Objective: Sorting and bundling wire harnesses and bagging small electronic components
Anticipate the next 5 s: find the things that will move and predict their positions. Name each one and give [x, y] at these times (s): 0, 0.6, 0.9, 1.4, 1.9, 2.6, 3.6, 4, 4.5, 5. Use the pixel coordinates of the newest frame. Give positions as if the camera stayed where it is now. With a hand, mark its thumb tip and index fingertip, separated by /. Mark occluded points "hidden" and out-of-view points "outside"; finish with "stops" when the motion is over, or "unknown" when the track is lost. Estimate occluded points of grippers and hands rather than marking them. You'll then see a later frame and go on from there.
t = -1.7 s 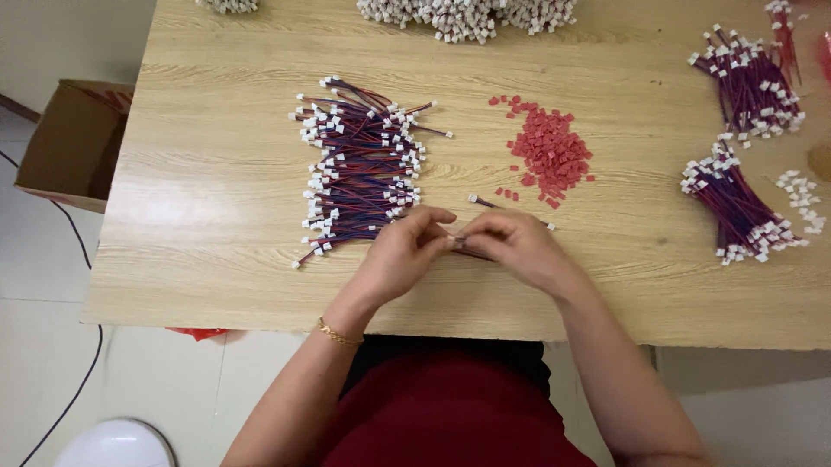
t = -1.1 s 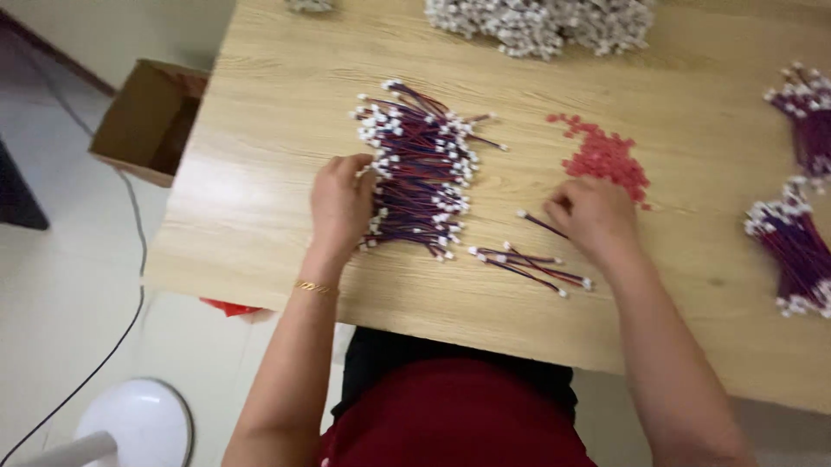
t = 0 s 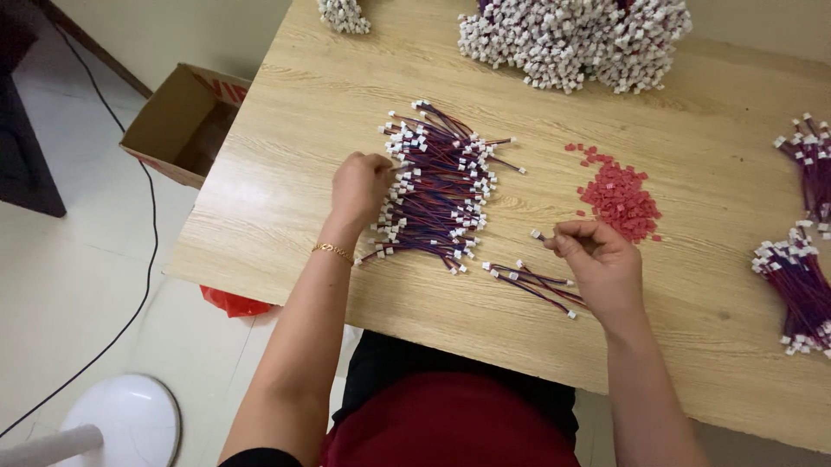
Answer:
red and blue wire harness with white connectors: [413, 170] [493, 236] [496, 240] [498, 240] [498, 240] [539, 275] hidden hidden hidden hidden
red and blue wire harness with white connectors: hidden hidden hidden hidden hidden hidden hidden [433, 171] [439, 173] [460, 200]
small red plastic clip: [557, 231] [502, 228] [504, 235] [505, 236] hidden hidden hidden hidden hidden hidden
small red plastic clip: hidden hidden hidden hidden hidden hidden [580, 217] [572, 215] [547, 225] [518, 235]
left hand: [389, 173]/[391, 167] [487, 235]/[491, 221] [491, 237]/[490, 221] [495, 239]/[492, 221] [494, 238]/[491, 215] [503, 273]/[511, 260] [416, 177]/[404, 167] [413, 173]/[412, 164] [415, 167]/[419, 163] [445, 198]/[454, 194]
right hand: [557, 237]/[560, 226] [499, 236]/[504, 228] [501, 242]/[502, 234] [502, 242]/[508, 233] [505, 242]/[505, 233] [557, 253]/[556, 242] [583, 226]/[586, 225] [563, 230]/[574, 212] [542, 236]/[549, 218] [511, 243]/[517, 230]

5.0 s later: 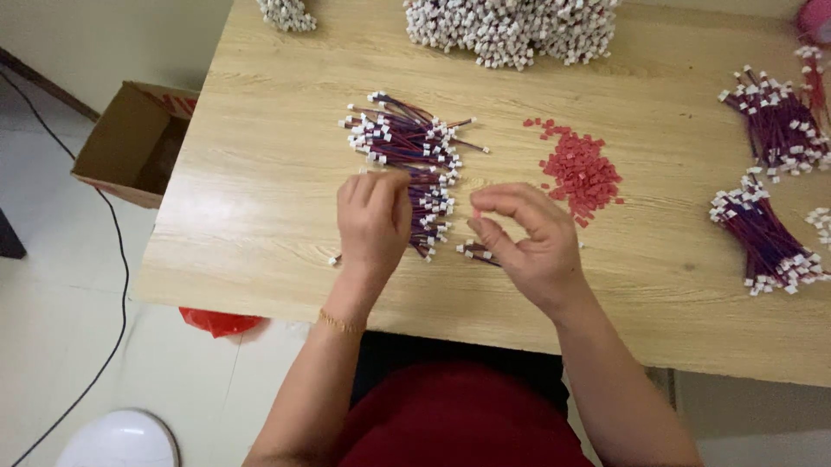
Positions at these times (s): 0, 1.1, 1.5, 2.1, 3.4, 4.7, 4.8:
red and blue wire harness with white connectors: [418, 185] [452, 225] [462, 248] [503, 246] hidden hidden hidden
red and blue wire harness with white connectors: hidden hidden hidden hidden [348, 152] [455, 218] [462, 218]
small red plastic clip: [475, 211] [456, 223] hidden hidden hidden hidden hidden
small red plastic clip: hidden hidden hidden hidden [545, 193] [468, 217] [470, 217]
left hand: [403, 186]/[411, 180] [450, 229]/[445, 205] [460, 247]/[457, 218] [378, 207]/[376, 188] [337, 157]/[331, 149] [454, 217]/[445, 197] [461, 218]/[451, 196]
right hand: [470, 220]/[473, 206] [458, 231]/[454, 219] [463, 248]/[458, 238] [501, 235]/[496, 226] [549, 200]/[550, 196] [473, 222]/[474, 209] [470, 222]/[471, 213]

